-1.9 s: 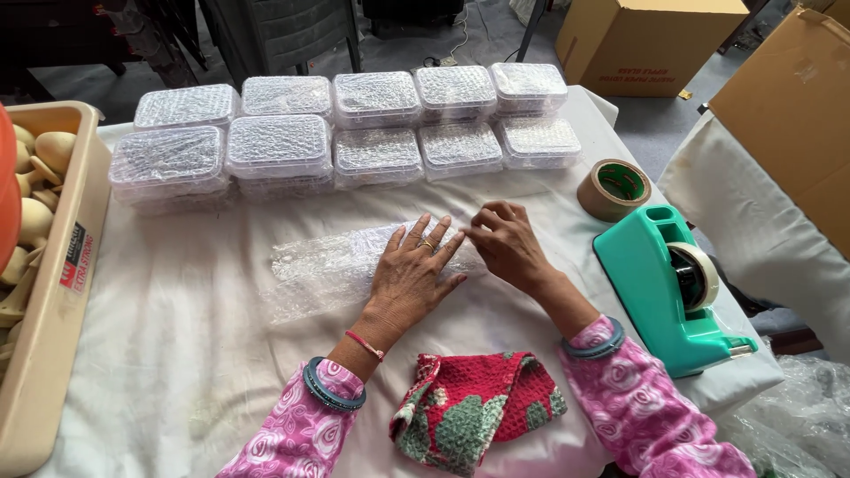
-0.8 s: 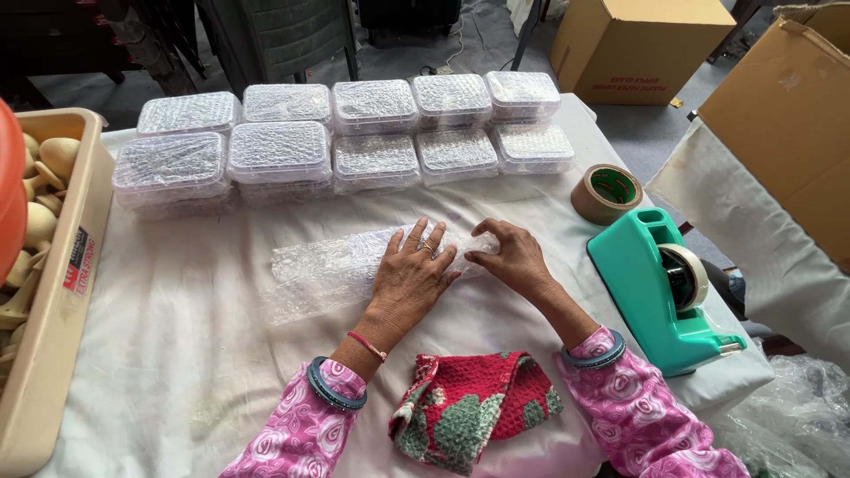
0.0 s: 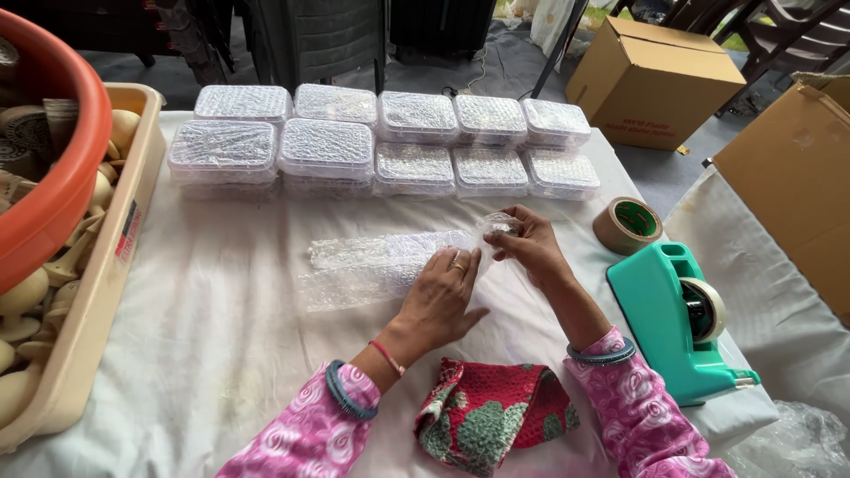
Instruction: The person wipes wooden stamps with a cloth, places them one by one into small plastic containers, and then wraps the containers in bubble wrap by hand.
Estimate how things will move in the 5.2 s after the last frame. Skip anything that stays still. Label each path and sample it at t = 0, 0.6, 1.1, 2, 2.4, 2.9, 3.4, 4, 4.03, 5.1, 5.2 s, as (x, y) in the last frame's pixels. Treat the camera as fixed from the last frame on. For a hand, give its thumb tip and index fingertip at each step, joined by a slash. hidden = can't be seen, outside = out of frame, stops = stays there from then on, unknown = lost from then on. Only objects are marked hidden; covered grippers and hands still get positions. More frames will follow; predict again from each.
left hand: (486, 312)/(473, 250) (463, 312)/(464, 271) (436, 273)/(437, 262) (459, 296)/(461, 256) (457, 301)/(463, 255) stops
right hand: (490, 234)/(492, 219) (468, 236)/(468, 222) (487, 243)/(475, 232) (500, 235)/(493, 235) (477, 243)/(484, 238) (493, 239)/(498, 231) (490, 222)/(495, 227) (488, 260)/(494, 258) (488, 259)/(493, 257) (501, 248)/(502, 260) (501, 248)/(501, 259)

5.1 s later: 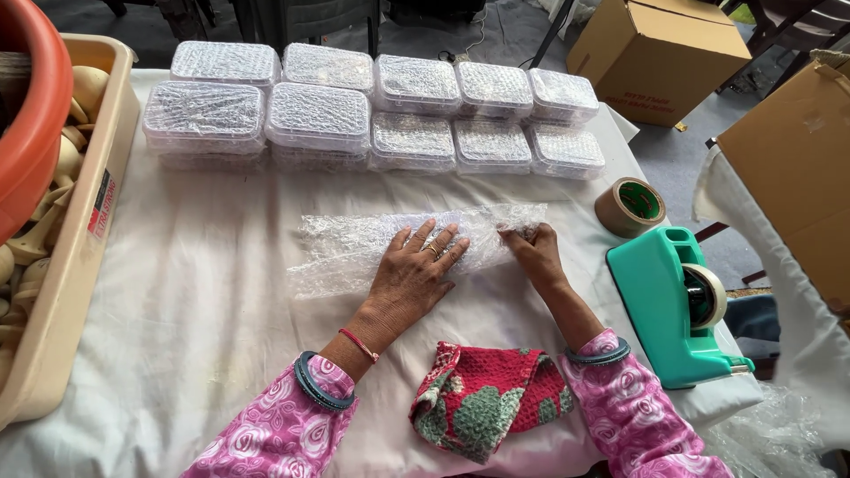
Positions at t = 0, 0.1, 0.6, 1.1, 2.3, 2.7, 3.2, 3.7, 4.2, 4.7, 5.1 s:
left hand: (451, 288)/(465, 239) (451, 288)/(465, 239) (451, 289)/(465, 241) (451, 289)/(464, 241) (486, 276)/(486, 231) (486, 280)/(487, 239) (482, 281)/(486, 238) (478, 276)/(481, 218) (479, 274)/(481, 242) (477, 277)/(481, 241) (477, 276)/(483, 235)
right hand: (502, 228)/(502, 241) (502, 228)/(502, 240) (486, 235)/(486, 232) (483, 237)/(483, 234) (506, 240)/(509, 252) (512, 232)/(508, 249) (531, 224)/(526, 222) (507, 250)/(501, 240) (519, 247)/(515, 228) (508, 240)/(518, 235) (510, 232)/(517, 240)

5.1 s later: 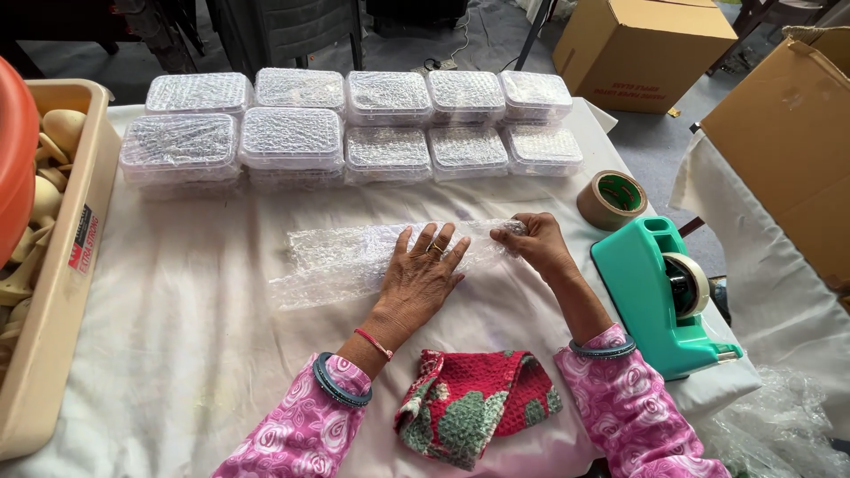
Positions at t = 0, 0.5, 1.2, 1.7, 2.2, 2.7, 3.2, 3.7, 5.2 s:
bubble wrap sheet around a small plastic container: (402, 258) (402, 260) (382, 260) stops
left hand: (463, 278)/(465, 237) (467, 278)/(455, 243) (429, 289)/(419, 244) (429, 285)/(412, 234) (421, 286)/(413, 248) (431, 295)/(433, 246) (431, 289)/(416, 258) (421, 273)/(409, 276) (408, 302)/(406, 267)
right hand: (493, 233)/(502, 240) (490, 225)/(498, 236) (461, 214)/(467, 227) (440, 225)/(433, 227) (474, 225)/(462, 208) (450, 259)/(433, 233) (439, 257)/(421, 229) (436, 259)/(415, 230) (421, 257)/(405, 224)

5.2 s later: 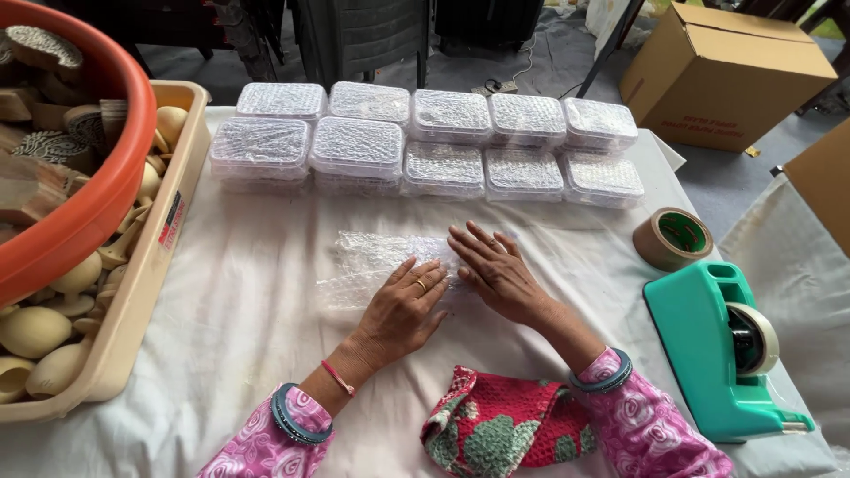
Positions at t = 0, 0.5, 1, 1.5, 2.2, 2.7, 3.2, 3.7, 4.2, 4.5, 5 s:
bubble wrap sheet around a small plastic container: (420, 271) (409, 267) (411, 265) (412, 264) (405, 258) (408, 260) (409, 261) (416, 263) stops
left hand: (444, 313)/(446, 279) (357, 251)/(352, 236) (397, 317)/(392, 285) (389, 278)/(389, 275) (374, 284)/(368, 275) (381, 278)/(376, 272) (384, 273)/(377, 262) (387, 261)/(372, 268) (393, 282)/(378, 271) (391, 277)/(390, 264) (387, 255)/(396, 257)
right hand: (461, 272)/(449, 238) (446, 285)/(446, 241) (445, 284)/(447, 240) (437, 293)/(427, 251) (427, 297)/(399, 268) (426, 299)/(397, 269) (416, 305)/(401, 267) (414, 308)/(402, 264) (415, 308)/(408, 253) stops

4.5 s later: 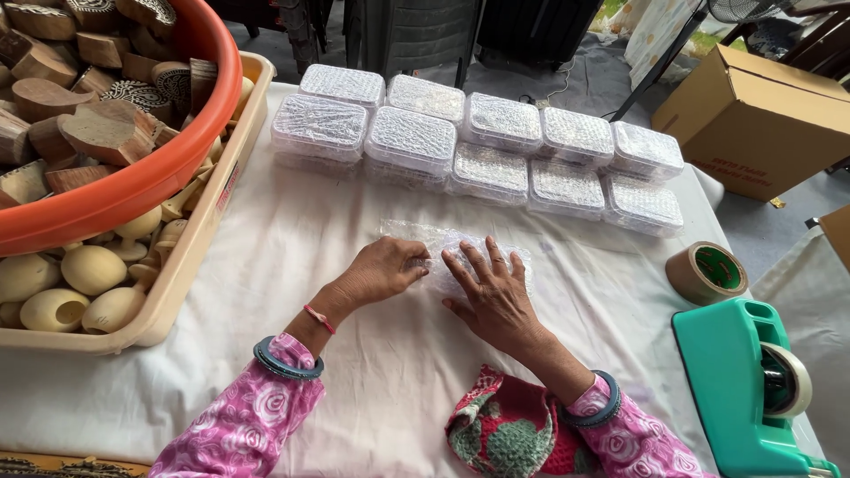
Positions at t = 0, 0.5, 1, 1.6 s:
left hand: (427, 272)/(426, 259) (428, 250)/(432, 254) (404, 270)/(397, 258) (398, 241)/(396, 233)

